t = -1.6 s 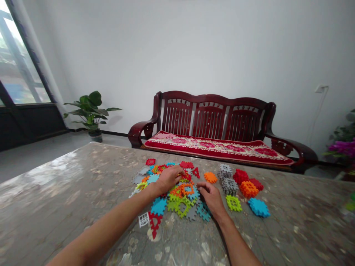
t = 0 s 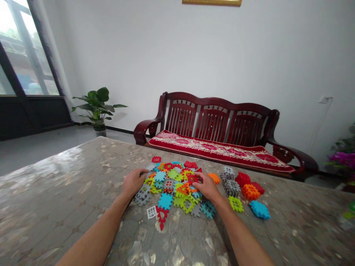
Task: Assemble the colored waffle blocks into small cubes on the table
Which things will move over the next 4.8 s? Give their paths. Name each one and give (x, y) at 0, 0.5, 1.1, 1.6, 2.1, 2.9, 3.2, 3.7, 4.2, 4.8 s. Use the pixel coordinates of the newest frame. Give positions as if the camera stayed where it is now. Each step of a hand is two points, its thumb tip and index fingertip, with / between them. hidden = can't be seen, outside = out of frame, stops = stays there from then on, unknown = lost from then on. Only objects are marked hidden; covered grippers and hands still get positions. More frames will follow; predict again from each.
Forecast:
red open square waffle block: (193, 179) (196, 182) (199, 185) (200, 184) (204, 187) (244, 173) (243, 176) stops
right hand: (194, 184)/(192, 175) (198, 180)/(200, 179) (209, 185)/(206, 186) (205, 192)/(194, 178) (206, 198)/(200, 182) (244, 179)/(243, 169) (244, 181)/(241, 171) (226, 179)/(224, 170) (193, 212)/(194, 184) (196, 193)/(198, 181)

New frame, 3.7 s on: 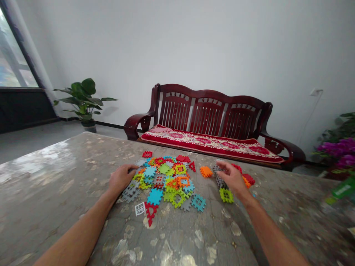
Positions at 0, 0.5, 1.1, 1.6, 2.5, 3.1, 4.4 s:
light blue square waffle block: (189, 186) (189, 186) (189, 182) (190, 181) (195, 182) (197, 179) (197, 179)
right hand: (218, 171)/(216, 163) (184, 206)/(185, 178) (188, 187)/(190, 174) (195, 183)/(194, 174) (201, 181)/(199, 175) (170, 200)/(165, 193) (160, 195)/(154, 190)

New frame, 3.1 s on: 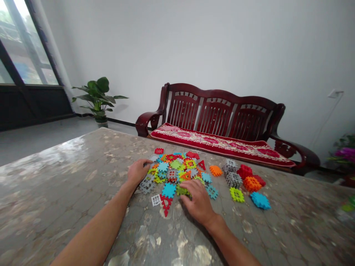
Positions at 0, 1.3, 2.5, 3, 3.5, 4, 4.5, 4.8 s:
blue solid square waffle block: (169, 190) (170, 185) (214, 189) (257, 190) (259, 197) (256, 195) (259, 198) (259, 198)
left hand: (148, 165)/(151, 162) (148, 165)/(151, 163) (148, 165)/(151, 163) (149, 165)/(150, 163) (149, 165)/(150, 163) (148, 165)/(150, 162) (160, 167)/(161, 162) (155, 158)/(157, 158)
right hand: (184, 194)/(179, 187) (174, 189)/(168, 184) (217, 196)/(212, 179) (257, 194)/(259, 181) (262, 201)/(261, 186) (253, 195)/(263, 187) (235, 183)/(233, 174) (206, 178)/(204, 169)

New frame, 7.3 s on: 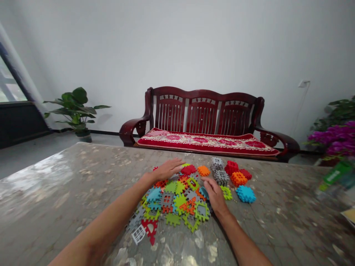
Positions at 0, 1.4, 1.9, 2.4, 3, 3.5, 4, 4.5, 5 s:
gray window waffle block: (168, 199) (168, 199) (168, 199) (168, 199) (168, 199) (168, 199) (168, 199) (172, 196) (185, 187)
left hand: (181, 168)/(185, 163) (142, 180)/(144, 175) stops
right hand: (205, 182)/(201, 180) (206, 191)/(203, 185) (208, 194)/(204, 189) (201, 200)/(198, 195) (186, 228)/(183, 199) (183, 213)/(179, 196) (171, 215)/(167, 204) (179, 201)/(172, 197) (191, 187)/(187, 187)

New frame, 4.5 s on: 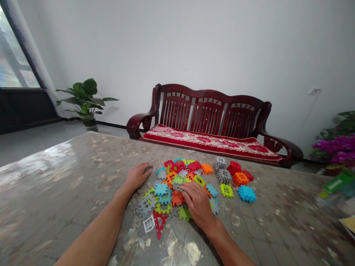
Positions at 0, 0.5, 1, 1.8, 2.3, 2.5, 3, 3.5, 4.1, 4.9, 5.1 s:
gray window waffle block: (179, 187) (190, 180) (200, 175) (224, 171) (229, 171) (225, 173) stops
right hand: (184, 193)/(178, 188) (197, 181)/(192, 182) (207, 176)/(204, 177) (228, 172)/(229, 169) (233, 174)/(234, 171) (231, 175)/(232, 172) (226, 177)/(224, 172) (205, 183)/(201, 180) (207, 182)/(203, 179) (191, 168)/(192, 167) (192, 169)/(191, 166)

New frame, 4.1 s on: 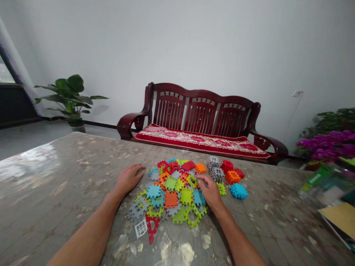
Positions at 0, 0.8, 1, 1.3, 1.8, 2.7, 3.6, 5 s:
red solid square waffle block: (189, 166) (185, 166) (184, 166) (191, 161) (190, 165) (193, 164) (240, 170) (244, 177)
right hand: (200, 182)/(196, 179) (185, 169)/(185, 167) (186, 169)/(185, 166) (191, 162)/(190, 154) (195, 169)/(187, 158) (194, 170)/(189, 157) (243, 176)/(236, 163) (224, 171)/(215, 165)

